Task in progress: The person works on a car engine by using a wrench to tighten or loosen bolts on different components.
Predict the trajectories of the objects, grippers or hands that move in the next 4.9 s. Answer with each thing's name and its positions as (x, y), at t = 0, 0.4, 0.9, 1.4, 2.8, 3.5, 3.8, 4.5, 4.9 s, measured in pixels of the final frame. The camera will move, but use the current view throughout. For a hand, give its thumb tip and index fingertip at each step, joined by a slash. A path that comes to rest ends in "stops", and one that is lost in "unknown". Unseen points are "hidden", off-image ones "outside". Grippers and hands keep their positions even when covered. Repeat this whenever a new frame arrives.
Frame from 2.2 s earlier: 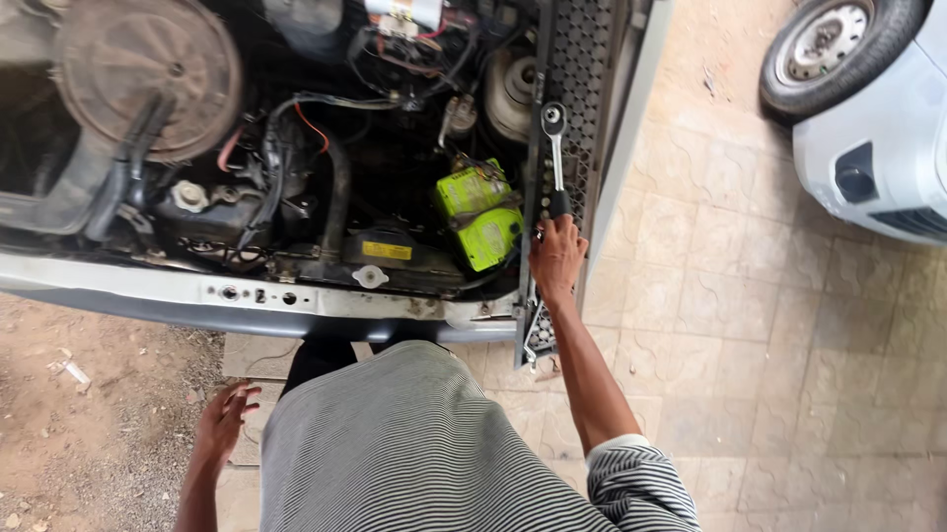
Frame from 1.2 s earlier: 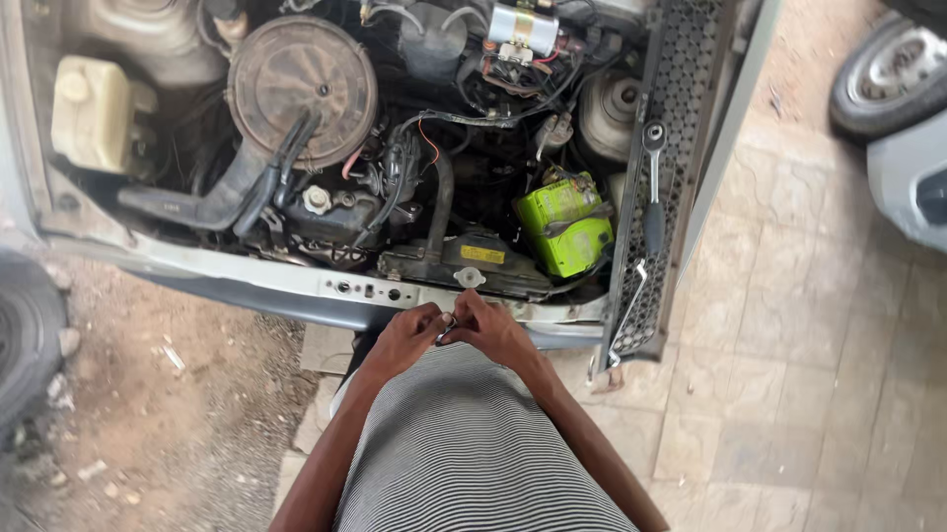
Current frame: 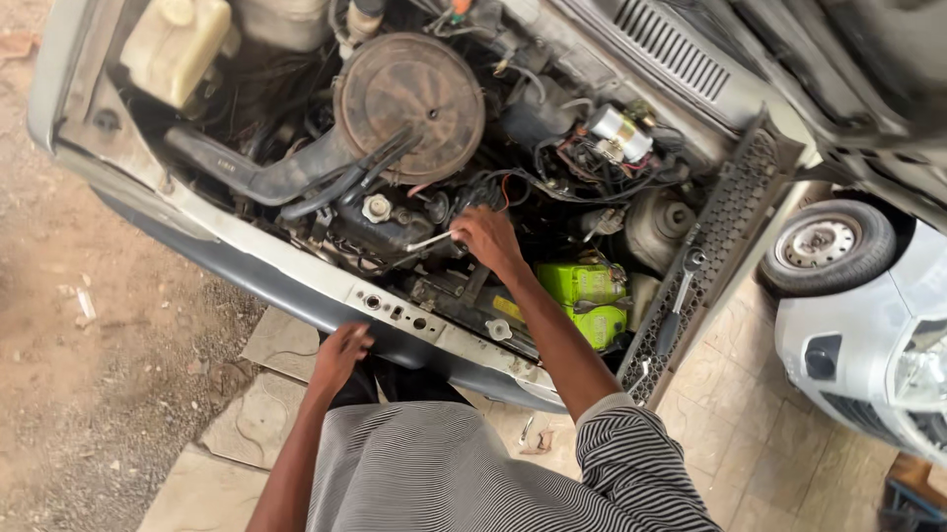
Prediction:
silver combination wrench: (435, 239) (421, 212) (400, 220) (401, 214) (479, 246) (486, 241) (488, 243) (473, 258) (470, 262)
left hand: (360, 334)/(365, 326) (296, 424)/(304, 418) (319, 429)/(328, 422) (320, 434)/(329, 427) (323, 415)/(330, 410) (330, 417)/(336, 412) (334, 409)/(341, 406) (340, 411)/(347, 408) (343, 408)/(348, 406)
right hand: (453, 237)/(455, 232) (440, 212)/(429, 207) (417, 210)/(423, 216) (415, 208)/(422, 211) (488, 246)/(489, 249) (493, 243)/(493, 242) (498, 252)/(499, 247) (477, 267)/(478, 264) (470, 273)/(473, 267)

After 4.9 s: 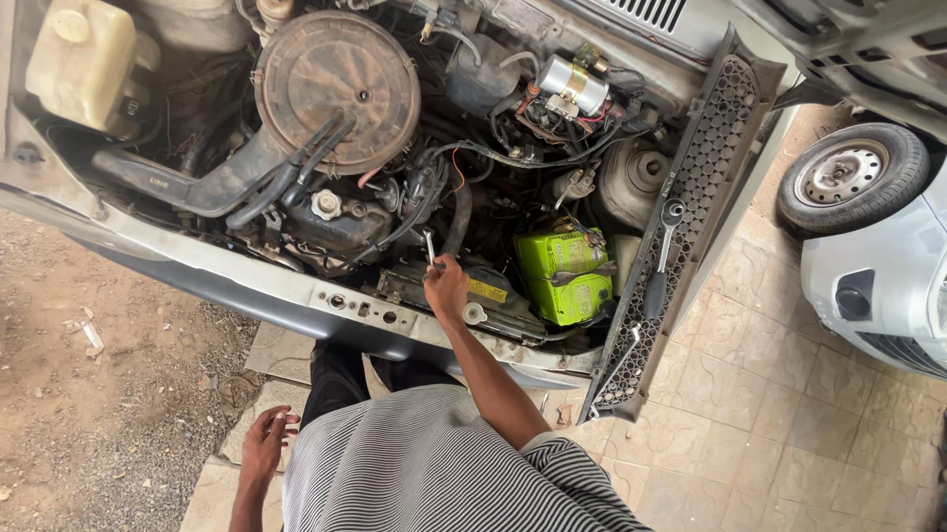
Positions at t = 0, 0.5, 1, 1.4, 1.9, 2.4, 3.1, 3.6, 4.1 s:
silver combination wrench: (432, 256) (438, 254) (441, 252) (441, 255) (453, 253) (449, 256) (445, 248) (453, 260) (454, 226)
left hand: (284, 405)/(291, 403) (271, 418)/(278, 412) (260, 429)/(271, 421) (282, 424)/(290, 415) (277, 427)/(287, 419) (282, 398)/(290, 390) (267, 428)/(278, 420) (286, 415)/(293, 410) (349, 275)/(354, 272)
right hand: (431, 268)/(434, 261) (441, 264)/(442, 262) (442, 257)/(444, 262) (440, 254)/(432, 264) (456, 256)/(446, 268) (451, 257)/(450, 273) (448, 248)/(443, 260) (449, 264)/(454, 274) (452, 233)/(453, 237)

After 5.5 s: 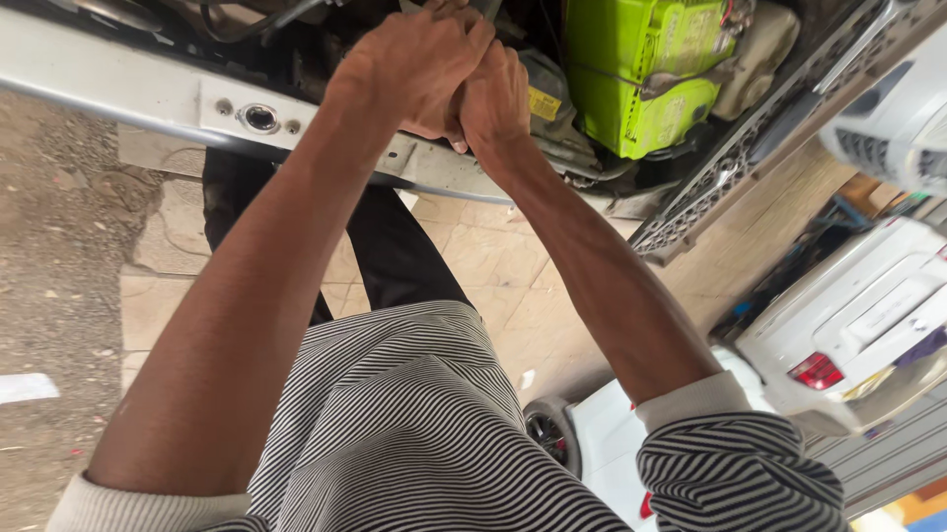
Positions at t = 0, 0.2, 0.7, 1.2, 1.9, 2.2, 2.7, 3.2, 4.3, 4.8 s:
silver combination wrench: hidden hidden hidden hidden outside outside (466, 7) (457, 8) outside (459, 17)
left hand: (454, 148)/(456, 39) (458, 152)/(459, 26) (464, 142)/(469, 24) (516, 114)/(520, 1) (500, 118)/outside (445, 89)/(444, 14) (450, 54)/(461, 1) (425, 26)/outside (490, 53)/(486, 23) (530, 72)/(503, 19)
right hand: (454, 62)/(462, 61) (457, 73)/(466, 69) (472, 81)/(479, 74) (494, 52)/(503, 34) (505, 23)/(505, 30) outside/(555, 20) (469, 26)/(453, 55) (447, 18)/(436, 59) (471, 54)/(459, 64) (492, 60)/(491, 71)

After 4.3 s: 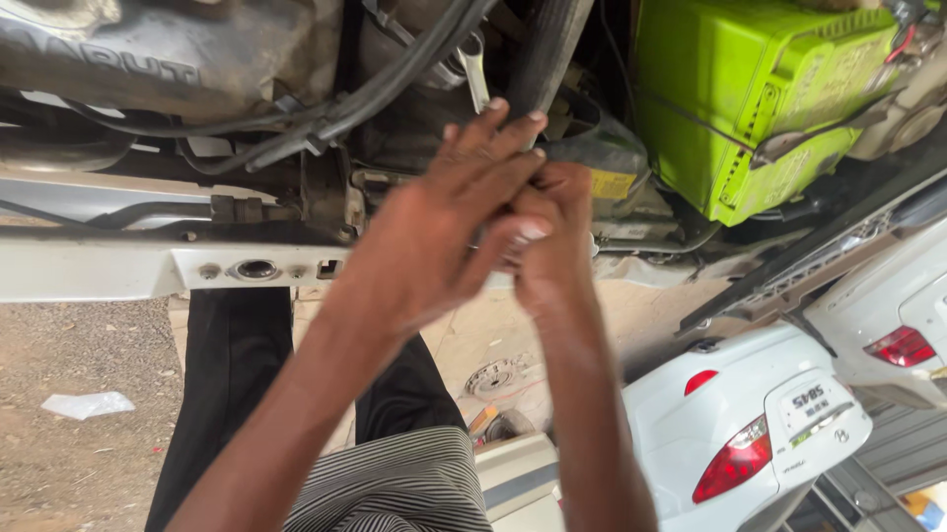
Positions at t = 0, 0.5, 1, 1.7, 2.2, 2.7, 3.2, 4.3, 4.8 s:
silver combination wrench: (482, 103) (491, 115) (485, 119) (472, 102) (469, 105) (468, 123) (458, 107) (456, 138) (473, 94)
left hand: (541, 221)/(536, 156) (596, 225)/(561, 132) (554, 220)/(554, 148) (541, 205)/(532, 141) (552, 206)/(537, 160) (507, 202)/(517, 177) (515, 196)/(519, 146) (271, 208)/(290, 140) outside
right hand: (507, 177)/(488, 199) (535, 169)/(533, 189) (540, 162)/(545, 157) (519, 160)/(510, 173) (540, 161)/(502, 177) (472, 188)/(450, 216) (507, 190)/(495, 193) (477, 161)/(457, 213) (486, 106)/(520, 167)

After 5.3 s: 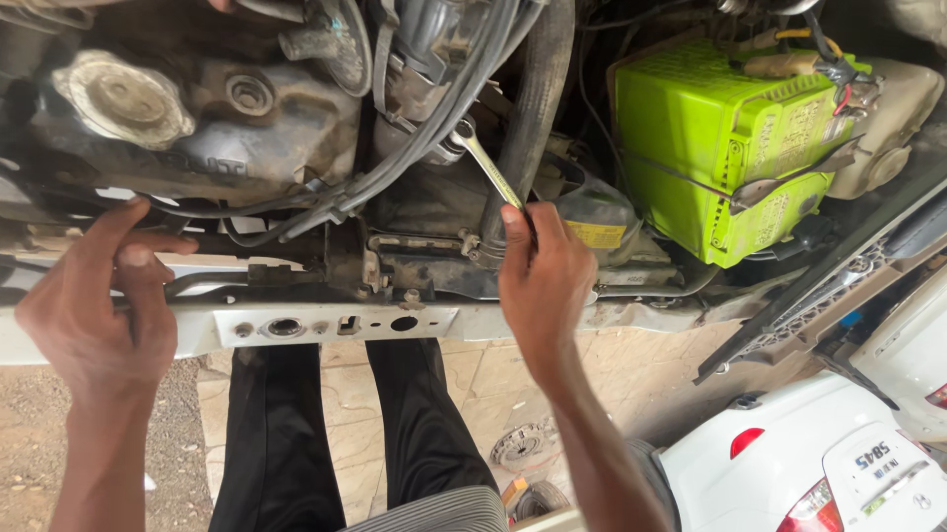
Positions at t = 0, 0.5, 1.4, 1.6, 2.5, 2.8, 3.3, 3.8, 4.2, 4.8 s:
silver combination wrench: (502, 185) (490, 175) (460, 206) (497, 183) (500, 183) (485, 202) (465, 207) (451, 210) (504, 179) (519, 180)
left hand: (125, 234)/(140, 212) (91, 257)/(103, 243) (102, 252)/(121, 247) (93, 239)/(112, 245) (109, 242)/(133, 250) (114, 237)/(136, 247) (120, 242)/(134, 251) (115, 247)/(134, 247) (121, 248)/(140, 254) (125, 246)/(144, 253)
right hand: (509, 208)/(520, 229) (501, 196)/(506, 203) (458, 242)/(447, 240) (512, 201)/(509, 233) (513, 215)/(496, 265) (499, 232)/(480, 269) (472, 224)/(457, 275) (457, 232)/(431, 279) (535, 192)/(543, 217) (540, 216)/(527, 249)

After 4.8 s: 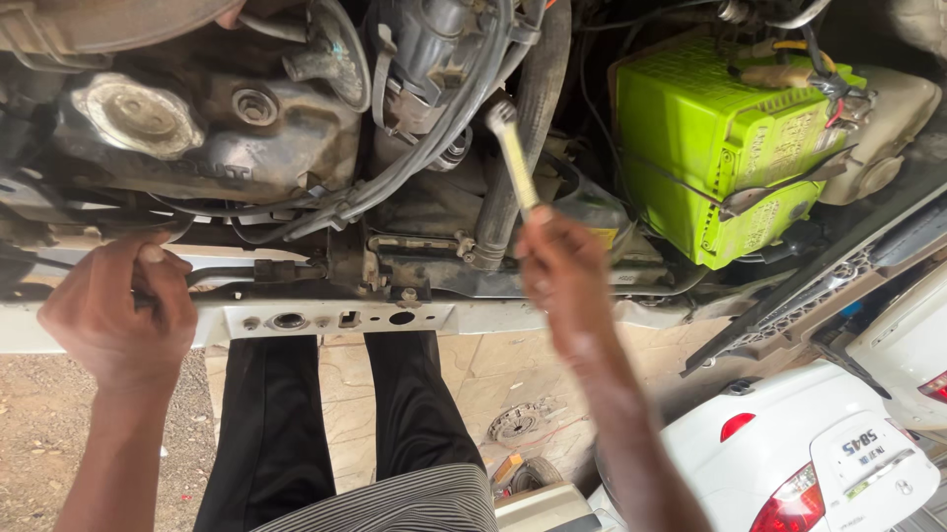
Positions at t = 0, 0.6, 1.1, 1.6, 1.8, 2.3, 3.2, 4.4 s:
silver combination wrench: (522, 180) (456, 215) (509, 179) (471, 212) (486, 207) (408, 200) (499, 195) (503, 175)
left hand: (142, 234)/(160, 239) (125, 234)/(147, 242) (124, 232)/(139, 240) (122, 236)/(142, 240) (123, 230)/(141, 238) (132, 237)/(149, 243) (126, 241)/(144, 241) (125, 245)/(141, 249)
right hand: (541, 215)/(528, 247) (463, 241)/(440, 283) (532, 182)/(550, 226) (488, 226)/(465, 268) (508, 216)/(484, 251) (388, 214)/(359, 225) (521, 219)/(498, 265) (521, 175)/(553, 220)

